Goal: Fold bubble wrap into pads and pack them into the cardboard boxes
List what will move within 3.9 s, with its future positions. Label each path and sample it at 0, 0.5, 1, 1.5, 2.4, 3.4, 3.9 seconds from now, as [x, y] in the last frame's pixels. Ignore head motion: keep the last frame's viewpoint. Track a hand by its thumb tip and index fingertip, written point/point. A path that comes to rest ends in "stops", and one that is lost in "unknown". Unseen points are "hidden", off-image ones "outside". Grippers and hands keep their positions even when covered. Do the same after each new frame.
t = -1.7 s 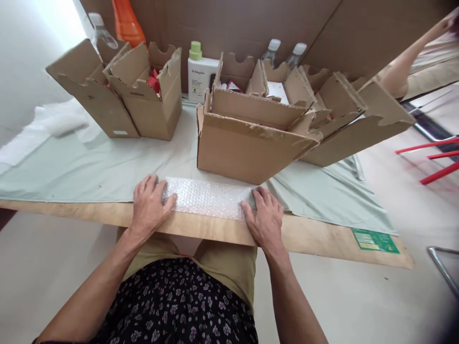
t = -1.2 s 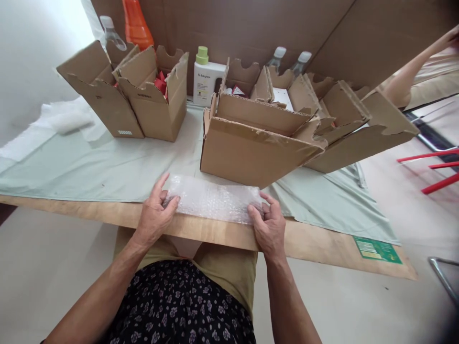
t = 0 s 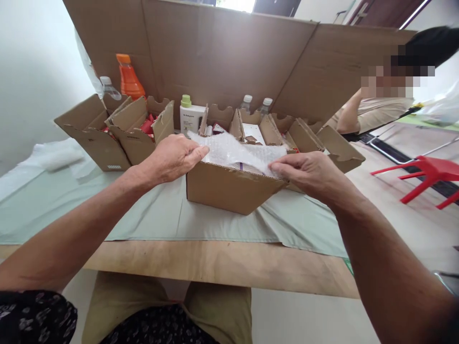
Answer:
bubble wrap sheet: [237, 154] [240, 165] [237, 164] [237, 162] [256, 129] [154, 170] [181, 138]
open cardboard box with pale packages: [233, 180] [233, 180] [233, 180] [233, 178] [229, 152] [153, 181] [178, 153]
left hand: [206, 148]/[192, 167] [217, 157]/[191, 167] [212, 154]/[208, 158] [202, 180]/[197, 157] [177, 174]/[168, 134] [170, 250]/[135, 214] [191, 201]/[173, 172]
right hand: [272, 164]/[272, 174] [270, 167]/[274, 172] [262, 169]/[266, 166] [265, 195]/[263, 183] [271, 190]/[266, 166] [185, 154]/[192, 139] [211, 167]/[201, 172]

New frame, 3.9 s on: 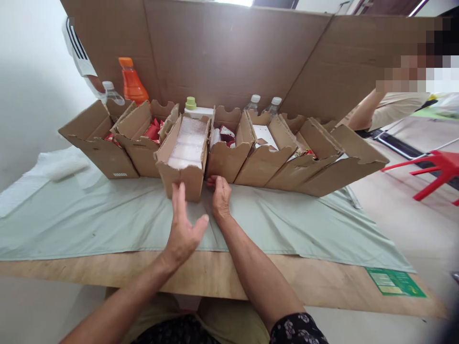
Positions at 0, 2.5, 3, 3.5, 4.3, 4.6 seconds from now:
bubble wrap sheet: [188, 145] [195, 121] stops
open cardboard box with pale packages: [185, 161] [189, 133] stops
open cardboard box with red snack bags: [147, 139] [226, 185] [231, 181] stops
curled bubble wrap sheet: [66, 167] [66, 167] [66, 167] [66, 167] [135, 245] [75, 231]
left hand: [202, 212]/[182, 182] [172, 214]/[174, 194] [158, 227]/[162, 218] [99, 189]/[91, 181] [195, 281]/[198, 257] [173, 274]/[172, 246]
right hand: [220, 174]/[209, 178] [256, 215]/[246, 207] unknown

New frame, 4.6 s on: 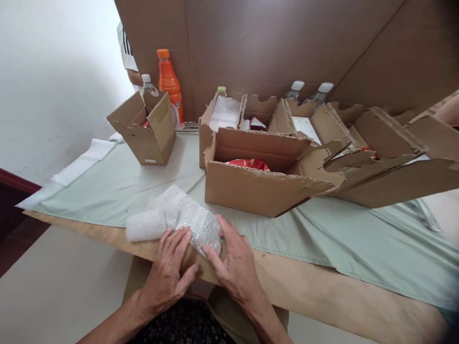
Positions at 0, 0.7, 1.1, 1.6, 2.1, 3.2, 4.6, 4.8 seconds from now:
bubble wrap sheet: [195, 220] [216, 242] [244, 240] [256, 246] [254, 247] [253, 244] [232, 259] [233, 252]
left hand: [192, 259]/[193, 232] [170, 223]/[172, 210] [197, 242]/[202, 234] [208, 255]/[218, 246] [221, 250]/[228, 238] [219, 252]/[226, 242] [197, 240]/[220, 229] [191, 296]/[219, 280]
right hand: [208, 243]/[215, 216] [252, 249]/[245, 246] [278, 255]/[274, 244] [241, 258]/[235, 246] [243, 252]/[236, 237] [292, 288]/[294, 270] [208, 315]/[208, 319] [212, 306]/[210, 309]

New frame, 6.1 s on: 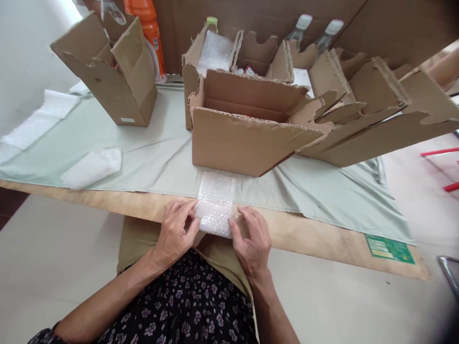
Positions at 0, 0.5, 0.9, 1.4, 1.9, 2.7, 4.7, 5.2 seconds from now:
bubble wrap sheet: [216, 204] [214, 202] [214, 200] [215, 198] [218, 201] [215, 198] [274, 125] [273, 133]
left hand: [195, 215]/[200, 201] [196, 222]/[198, 201] [196, 218]/[203, 213] [197, 210]/[202, 199] [201, 206]/[204, 203] [204, 198]/[206, 188] [210, 140]/[222, 135] [210, 143]/[224, 135]
right hand: [232, 219]/[235, 207] [218, 226]/[215, 222] [221, 221]/[219, 217] [220, 217]/[217, 212] [227, 218]/[226, 209] [227, 208]/[225, 198] [267, 135]/[271, 134] [278, 135]/[269, 133]

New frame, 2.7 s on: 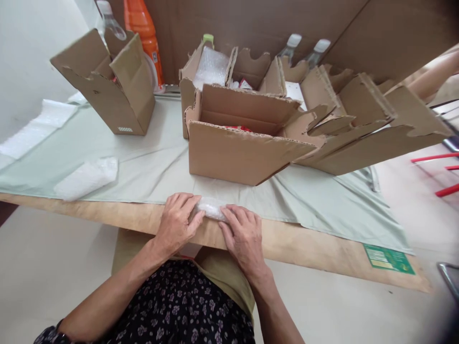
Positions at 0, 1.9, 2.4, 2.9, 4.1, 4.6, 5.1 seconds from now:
open cardboard box with red snack bags: [245, 139] [248, 142] [244, 143] [243, 140] [232, 126] [176, 149] [171, 151]
bubble wrap sheet: [211, 208] [268, 137] [268, 144] [270, 144] [269, 126] [214, 153] [205, 151]
left hand: [200, 209]/[202, 199] [205, 152]/[217, 147] [206, 155]/[219, 148] [196, 167]/[195, 122] [187, 169]/[177, 145] [148, 172]/[139, 156] [143, 178]/[133, 164]
right hand: [223, 219]/[221, 209] [262, 146]/[265, 144] [273, 146]/[264, 144] [282, 134]/[272, 136] [262, 164]/[267, 161] [209, 185]/[217, 166] [203, 186]/[208, 173]

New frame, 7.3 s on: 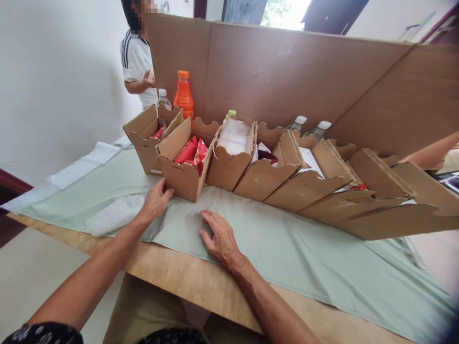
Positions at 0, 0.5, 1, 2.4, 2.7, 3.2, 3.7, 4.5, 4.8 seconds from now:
open cardboard box with red snack bags: [186, 162] [196, 149] [196, 144] stops
open cardboard box with red and pink snack bags: [151, 137] [151, 137] [151, 137] [172, 190] [184, 204] [180, 217] [224, 226] [287, 211] [280, 212]
curled bubble wrap sheet: [115, 215] [115, 215] [115, 215] [115, 215] [115, 215] [115, 215] [115, 215] [106, 223] [80, 227]
left hand: [172, 189]/[173, 185] [181, 172]/[180, 173] [183, 174]/[179, 176] [237, 202]/[240, 204] [149, 166]/[122, 138] [102, 199]/[133, 192] [122, 212]/[156, 197] [157, 232]/[152, 211] [94, 236]/[69, 220]
right hand: [202, 231]/[198, 213] [203, 229]/[198, 222] [203, 228]/[197, 222] [206, 252]/[200, 245] [215, 251]/[220, 228] unknown

